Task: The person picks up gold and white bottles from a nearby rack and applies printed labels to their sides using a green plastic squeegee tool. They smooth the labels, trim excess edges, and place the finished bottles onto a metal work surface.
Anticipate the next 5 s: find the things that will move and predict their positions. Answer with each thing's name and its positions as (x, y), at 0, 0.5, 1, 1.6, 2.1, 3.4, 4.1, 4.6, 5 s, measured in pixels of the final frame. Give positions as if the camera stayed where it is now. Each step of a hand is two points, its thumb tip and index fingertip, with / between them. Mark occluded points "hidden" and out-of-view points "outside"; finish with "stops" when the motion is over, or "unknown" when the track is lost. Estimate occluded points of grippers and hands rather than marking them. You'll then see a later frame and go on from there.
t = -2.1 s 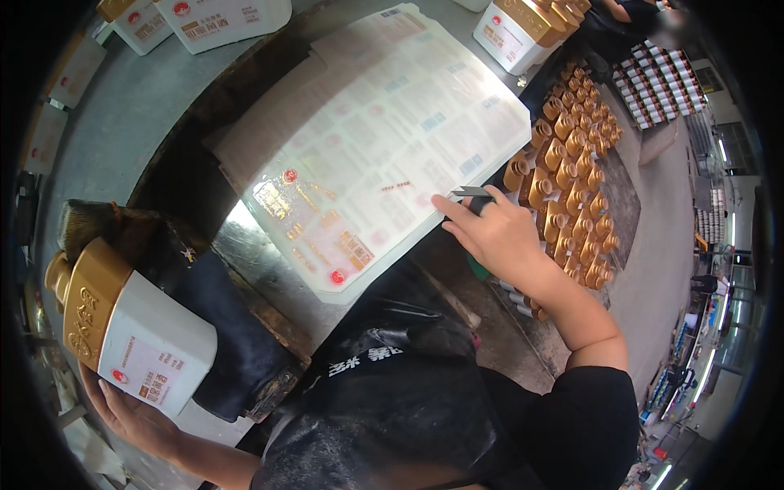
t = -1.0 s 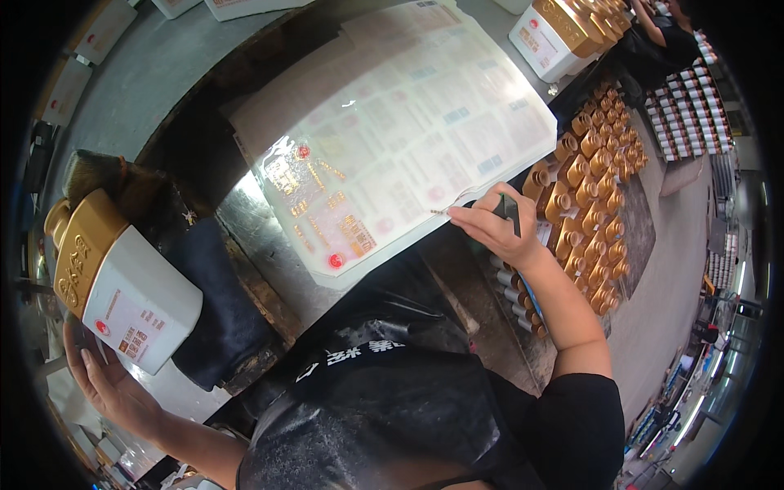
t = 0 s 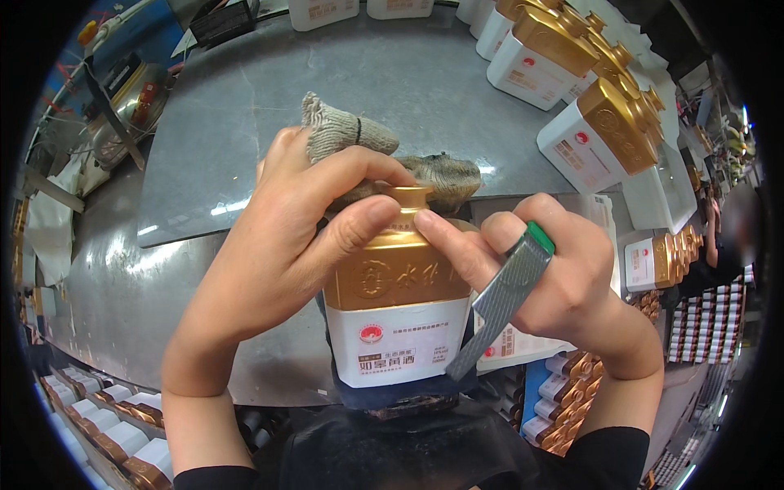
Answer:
gold and white bottle: (397, 300) (398, 303) (393, 299) (392, 300) (391, 298) (391, 296) (379, 291) (389, 296) (404, 324)
green squeegee with metal blade: (521, 263) (520, 272) (502, 268) (504, 266) (500, 264) (547, 308) (563, 315) (566, 335) (581, 348)
left hand: (394, 216)/(382, 183) (392, 230)/(376, 193) (387, 232)/(375, 192) (384, 232)/(374, 194) (388, 226)/(379, 197) (351, 259)/(360, 213) (327, 237)/(345, 212) (447, 216)/(419, 174) (445, 267)/(376, 263)
right hand: (495, 240)/(437, 210) (476, 226)/(464, 204) (440, 220)/(448, 219) (441, 215)/(452, 218) (437, 218)/(452, 221) (507, 277)/(518, 273) (539, 282)/(542, 282) (547, 298)/(549, 297) (572, 315)/(570, 315)

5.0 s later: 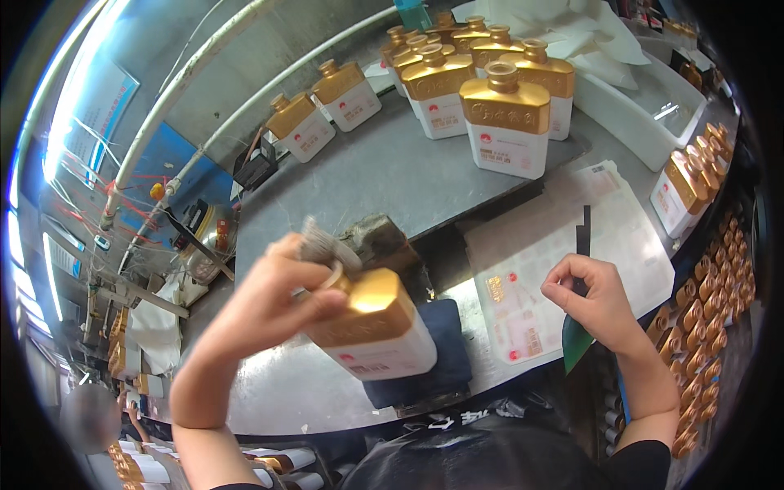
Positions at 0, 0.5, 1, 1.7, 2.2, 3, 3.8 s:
gold and white bottle: (370, 325) (363, 111) (363, 103) (363, 103) (363, 103) (363, 103) hidden
gold and white bottle: hidden hidden hidden hidden (231, 482) (359, 325) (348, 323)
green squeegee with metal blade: (577, 321) (624, 311) (593, 300) (465, 288) (508, 313) (595, 285) (633, 289)
printed label with barcode: hidden hidden hidden hidden hidden (604, 205) (613, 235)
left hand: (334, 272)/(318, 282) (350, 75)/(338, 85) (329, 178)/(318, 167) unknown
right hand: (547, 291)/(552, 292) (602, 283)/(606, 287) (558, 288)/(561, 291) (440, 256)/(412, 298) (510, 281)/(482, 266) (580, 259)/(577, 245) (631, 265)/(623, 244)

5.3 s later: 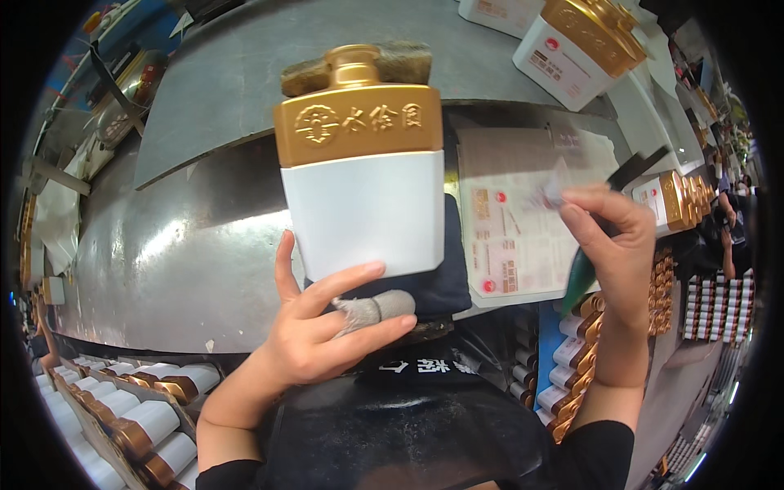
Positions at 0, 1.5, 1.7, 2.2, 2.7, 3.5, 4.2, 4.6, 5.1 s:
green squeegee with metal blade: (588, 251) (475, 251) (469, 248) (469, 250) (472, 275) (485, 260) (370, 300) (406, 292) (448, 260)
printed label with barcode: (557, 190) (359, 213) (360, 210) (359, 212) (363, 212) (363, 213) (339, 228) (350, 223) (348, 223)
left hand: (363, 314)/(398, 303) (340, 197)/(279, 112) (336, 186)/(279, 109) (342, 197)/(282, 115) (355, 250)/(283, 137) (355, 255)/(285, 143) (288, 238)/(287, 174) (269, 230)/(286, 183) (267, 221)/(286, 178)
right hand: (559, 220)/(554, 208) (417, 204)/(450, 123) (416, 189)/(446, 123) (412, 212)/(445, 128) (412, 244)/(447, 136) (444, 194)/(449, 140) (366, 292)/(341, 293) (434, 263)/(409, 258) (458, 277)/(431, 275)

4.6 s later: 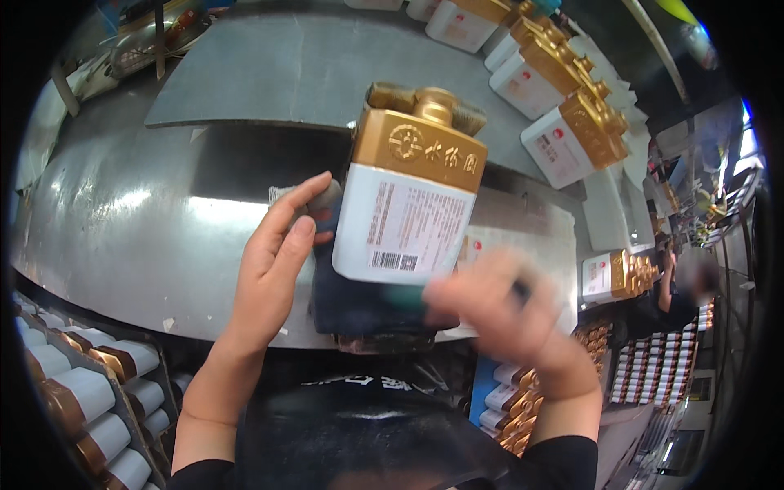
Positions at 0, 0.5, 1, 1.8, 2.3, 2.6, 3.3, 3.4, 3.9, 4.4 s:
gold and white bottle: (409, 196) (406, 194) (394, 195) (401, 195) (403, 177) (406, 196) (329, 199) (323, 201) (328, 195) (344, 194)
green squeegee with metal blade: (429, 298) (458, 279) (424, 159) (433, 259) (553, 221) (539, 308) (529, 324) (540, 326) (501, 307) (507, 325)
printed label with red logo: hidden hidden hidden hidden (470, 252) (470, 252) (470, 252) (470, 252) (477, 250) (497, 261)
left hand: (308, 217)/(326, 179) (309, 207)/(329, 175) (298, 218)/(319, 185) (300, 218)/(320, 189) (367, 285)/(305, 143) (377, 286)/(437, 218) (224, 192)/(226, 153) (228, 188)/(230, 150) (222, 198)/(228, 162) (230, 202)/(241, 169)
right hand: (451, 278)/(444, 268) (459, 295)/(448, 287) (394, 222)/(372, 203) (436, 284)/(423, 266) (573, 208)/(555, 185) (534, 268)/(509, 257) (529, 302)/(525, 279) (541, 303)/(538, 281) (500, 283)/(495, 257) (502, 300)/(502, 274)

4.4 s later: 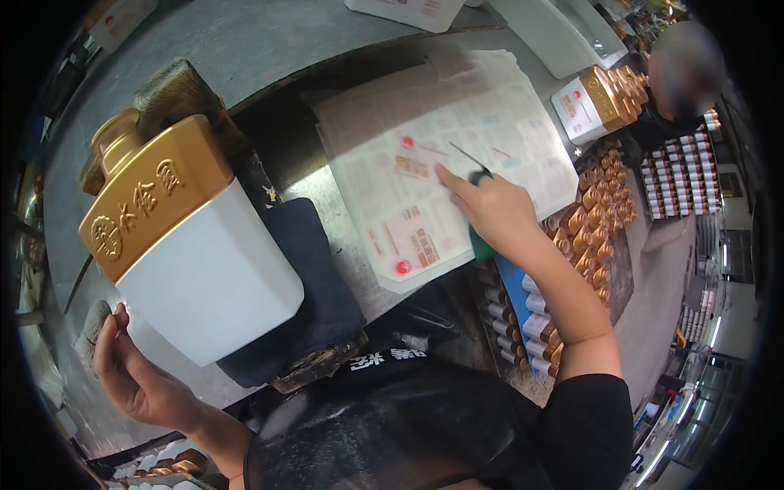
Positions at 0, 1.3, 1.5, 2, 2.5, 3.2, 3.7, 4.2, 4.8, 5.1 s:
gold and white bottle: (190, 239) (185, 251) (183, 255) (206, 240) (203, 239) (213, 229) (208, 233) (207, 233) (211, 227) (188, 247)
green squeegee with metal blade: (481, 230) (309, 313) (343, 309) (334, 290) (336, 297) (349, 300) (350, 297) (347, 302) (349, 305) (368, 383)
printed label with red logo: (423, 163) (189, 305) (188, 307) (202, 284) (202, 293) (216, 282) (211, 288) (210, 285) (214, 278) (199, 293)
left hand: (120, 340)/(104, 313) (166, 365)/(131, 309) (168, 345)/(106, 266) (165, 291)/(89, 227) (173, 324)/(97, 233) (200, 331)/(123, 257) (172, 313)/(102, 241) (160, 310)/(99, 226) (189, 321)/(108, 229) (160, 317)/(108, 257)
right hand: (461, 201)/(443, 172) (277, 308)/(240, 313) (292, 334)/(254, 325) (251, 265)/(254, 136) (251, 282)/(255, 145) (266, 271)/(271, 157) (259, 275)/(270, 156) (258, 274)/(268, 159) (271, 270)/(265, 168) (349, 337)/(294, 292)

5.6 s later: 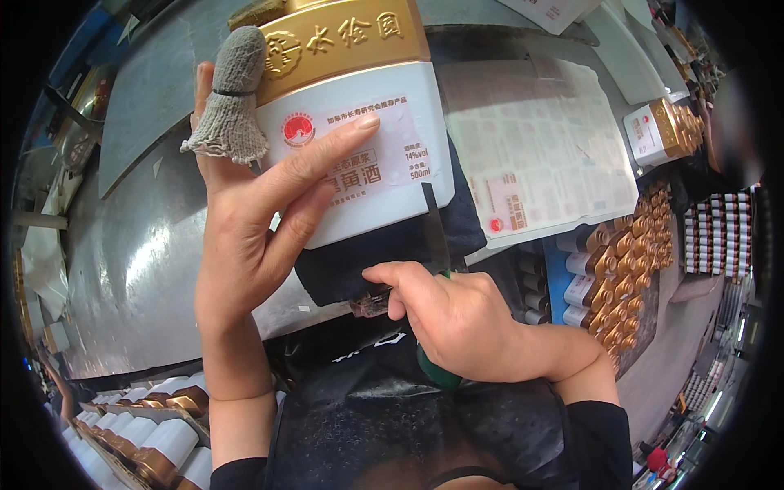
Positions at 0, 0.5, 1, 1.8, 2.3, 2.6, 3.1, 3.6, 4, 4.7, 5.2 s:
green squeegee with metal blade: (439, 331) (438, 331) (437, 333) (515, 232) (491, 219) (488, 218) (495, 219) (487, 222) (498, 114) (377, 277) (480, 187)
printed label with red logo: (355, 153) (373, 148) (371, 146) (362, 158) (381, 158) (383, 161) (374, 160) (375, 159) (385, 154) (378, 152) (368, 154)
left hand: (306, 183)/(342, 136) (334, 177)/(392, 146) (342, 191)/(403, 146) (298, 192)/(232, 95) (325, 186)/(239, 95) (322, 194)/(238, 100) (295, 183)/(237, 93) (321, 178)/(241, 94) (340, 217)/(246, 100) (238, 196)/(232, 135) (237, 194)/(235, 142)
right hand: (422, 295)/(383, 273) (419, 297)/(381, 272) (411, 297)/(378, 272) (443, 151)/(464, 146) (416, 160)/(465, 151) (415, 162)/(466, 152) (416, 151)/(465, 149) (409, 150)/(457, 151) (490, 106)/(478, 41) (403, 248)/(371, 244) (500, 210)/(472, 209)

